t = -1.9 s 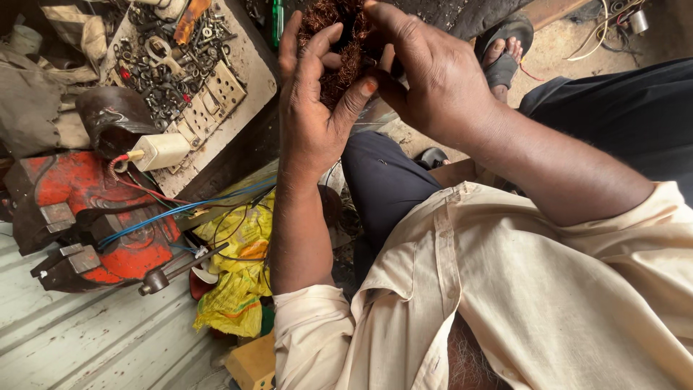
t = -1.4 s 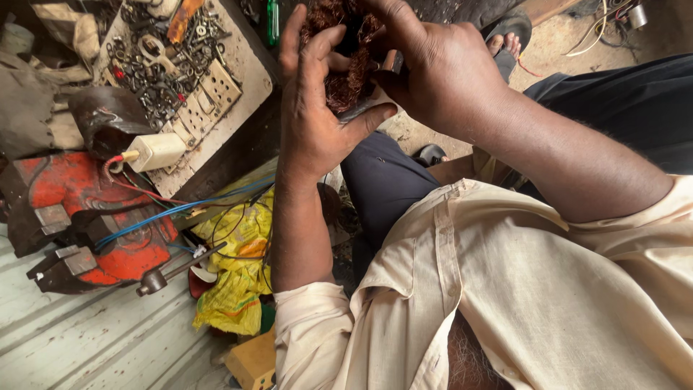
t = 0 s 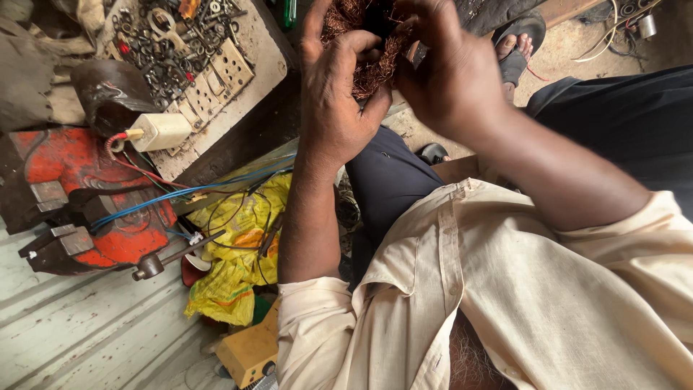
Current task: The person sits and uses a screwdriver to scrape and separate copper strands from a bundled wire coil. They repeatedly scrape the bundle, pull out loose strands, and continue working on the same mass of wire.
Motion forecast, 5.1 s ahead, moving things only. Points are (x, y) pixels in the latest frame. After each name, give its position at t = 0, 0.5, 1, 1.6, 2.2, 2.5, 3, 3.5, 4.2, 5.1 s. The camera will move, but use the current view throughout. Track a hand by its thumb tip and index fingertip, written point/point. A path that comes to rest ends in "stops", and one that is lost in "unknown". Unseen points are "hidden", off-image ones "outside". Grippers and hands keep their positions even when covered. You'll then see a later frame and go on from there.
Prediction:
copper wire coil bundle: (366, 41) (369, 25) (365, 22) (375, 26) (372, 26) (373, 27) (379, 26) (380, 0) outside (385, 0)
red-handled screwdriver: hidden hidden outside (479, 117) (466, 113) (471, 112) (473, 110) (475, 101) (486, 94) (464, 76)
left hand: (386, 83)/(372, 41) (382, 71)/(367, 39) (382, 73)/(373, 31) (399, 82)/(380, 42) (397, 78)/(377, 48) (399, 80)/(379, 49) (402, 78)/(383, 48) (401, 73)/(380, 40) (428, 61)/(413, 8) (406, 64)/(392, 6)
right hand: (403, 59)/(414, 10) outside (541, 21)/(548, 3) (495, 147)/(499, 114) (476, 158)/(483, 119) (489, 151)/(491, 122) (489, 153)/(491, 118) (500, 157)/(496, 114) (506, 169)/(498, 103) (472, 146)/(472, 81)

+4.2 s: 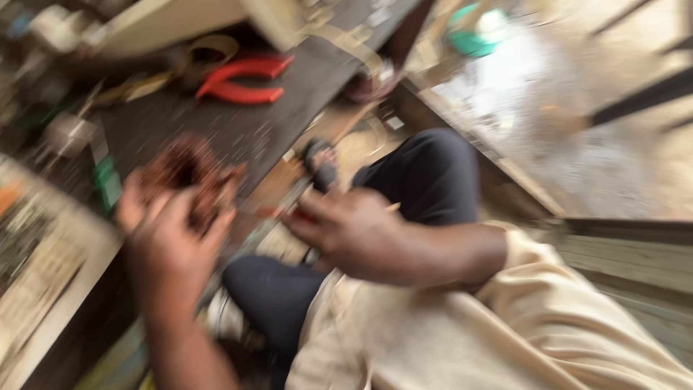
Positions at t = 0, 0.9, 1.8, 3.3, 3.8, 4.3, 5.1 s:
copper wire coil bundle: (189, 177) (184, 190) (192, 198) (175, 190) (174, 185) (171, 173) (167, 171)
red-handled screwdriver: (273, 213) (278, 206) (237, 209) (290, 131) (269, 170) (202, 103) (165, 158)
left hand: (232, 212)/(201, 188) (226, 219)/(191, 191) (230, 217)/(179, 185) (202, 204)/(186, 209) (195, 200)/(183, 202) (199, 190)/(187, 195) (201, 190)/(188, 187)
right hand: (321, 249)/(282, 215) (302, 247)/(269, 209) (245, 222)/(237, 204) (233, 171)/(243, 174) (275, 186)/(271, 168) (199, 127)/(185, 113) (215, 185)/(185, 141)

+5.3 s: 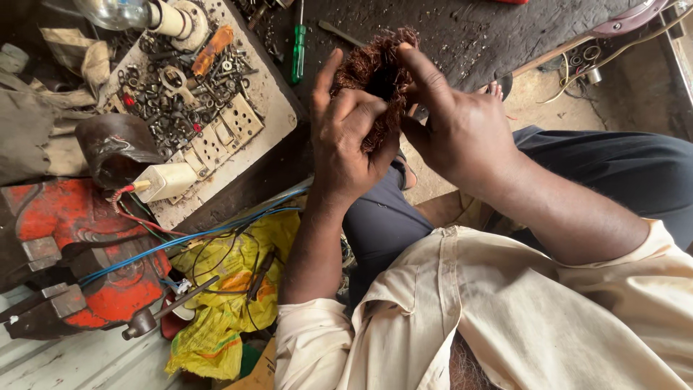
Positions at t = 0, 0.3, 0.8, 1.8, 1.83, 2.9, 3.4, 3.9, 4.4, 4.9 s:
copper wire coil bundle: (377, 81) (384, 84) (380, 86) (376, 87) (373, 87) (381, 94) (391, 91) (411, 104) (413, 109) (415, 115)
left hand: (400, 121)/(383, 106) (400, 127)/(383, 105) (388, 122)/(374, 100) (381, 120)/(368, 104) (381, 119)/(367, 104) (383, 87)/(363, 33) (375, 82)/(363, 42) (392, 106)/(375, 70) (395, 114)/(376, 73) (396, 121)/(380, 74)
right hand: (408, 123)/(420, 50) (403, 119)/(405, 56) (402, 117)/(414, 70) (396, 118)/(400, 76) (396, 117)/(401, 75) (407, 119)/(418, 81) (420, 123)/(420, 101) (436, 134)/(432, 117) (437, 128)/(437, 107) (442, 126)/(448, 146)

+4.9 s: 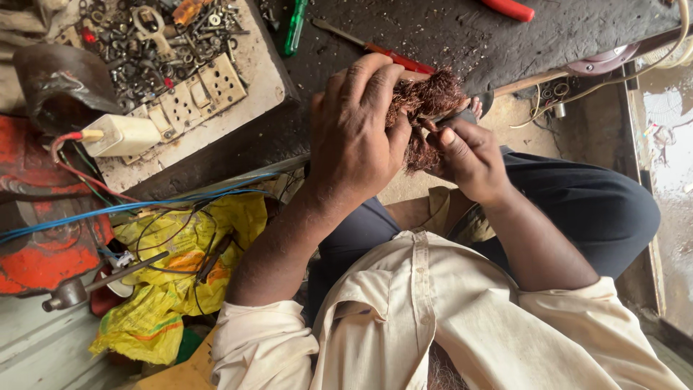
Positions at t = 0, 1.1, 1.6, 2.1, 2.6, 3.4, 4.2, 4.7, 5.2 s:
left hand: (403, 117)/(395, 64) (409, 121)/(405, 67) (406, 121)/(407, 69) (404, 113)/(404, 64) (400, 99)/(396, 55) (405, 117)/(401, 67) (404, 110)/(399, 61) (403, 103)/(398, 60) (407, 123)/(403, 66)
right hand: (443, 130)/(444, 151) (434, 128)/(427, 124) (441, 122)/(437, 149) (488, 128)/(468, 151) (451, 142)/(433, 122) (442, 142)/(453, 128) (486, 145)/(495, 122) (443, 138)/(426, 117) (433, 137)/(445, 115)

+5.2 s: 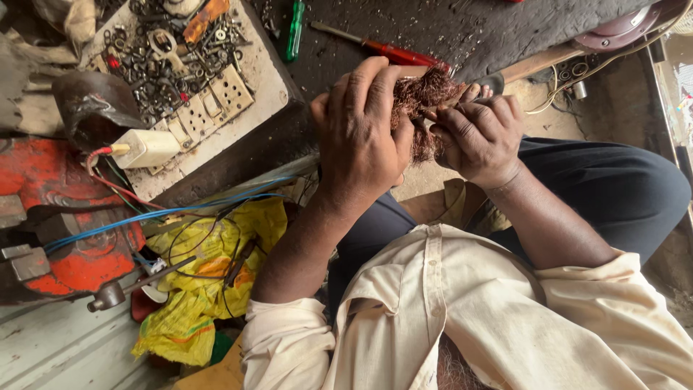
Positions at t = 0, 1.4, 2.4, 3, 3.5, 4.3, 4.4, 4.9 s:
left hand: (402, 116)/(391, 62) (401, 108)/(393, 59) (396, 101)/(390, 59) (396, 102)/(393, 61) (394, 108)/(393, 66) stops
right hand: (432, 128)/(441, 105) (446, 129)/(459, 146) (433, 115)/(447, 88) (450, 115)/(453, 102) (491, 78)/(464, 90) (433, 113)/(444, 111) (433, 111)/(449, 112) (458, 86)/(462, 89)

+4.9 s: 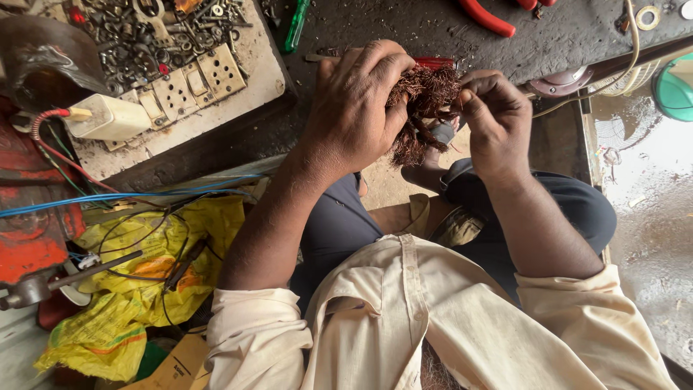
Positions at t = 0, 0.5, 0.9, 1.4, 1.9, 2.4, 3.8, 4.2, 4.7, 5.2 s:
copper wire coil bundle: (420, 108) (419, 107) (420, 106) (411, 102) (411, 101) (400, 110) (399, 102) (374, 77) (379, 79) (392, 75)
red-handled screwdriver: (422, 63) (422, 63) (422, 63) (422, 63) (422, 63) (422, 63) (422, 63) (422, 63) (419, 74) (481, 203)
left hand: (400, 102)/(406, 58) (396, 101)/(402, 58) (400, 100)/(406, 61) (415, 85)/(429, 55) (417, 90)/(442, 55) (393, 98)/(405, 57) (381, 90)/(384, 52) (369, 67)/(347, 30) (370, 66)/(355, 13) (397, 141)/(404, 65)
right hand: (460, 91)/(462, 94) (472, 114)/(482, 102) (428, 130)/(443, 108) (438, 138)/(445, 106) (437, 127)/(436, 122) (464, 120)/(449, 132) (420, 158)/(438, 147) (467, 130)/(489, 107) (435, 88)/(447, 40) (467, 219)/(472, 201)

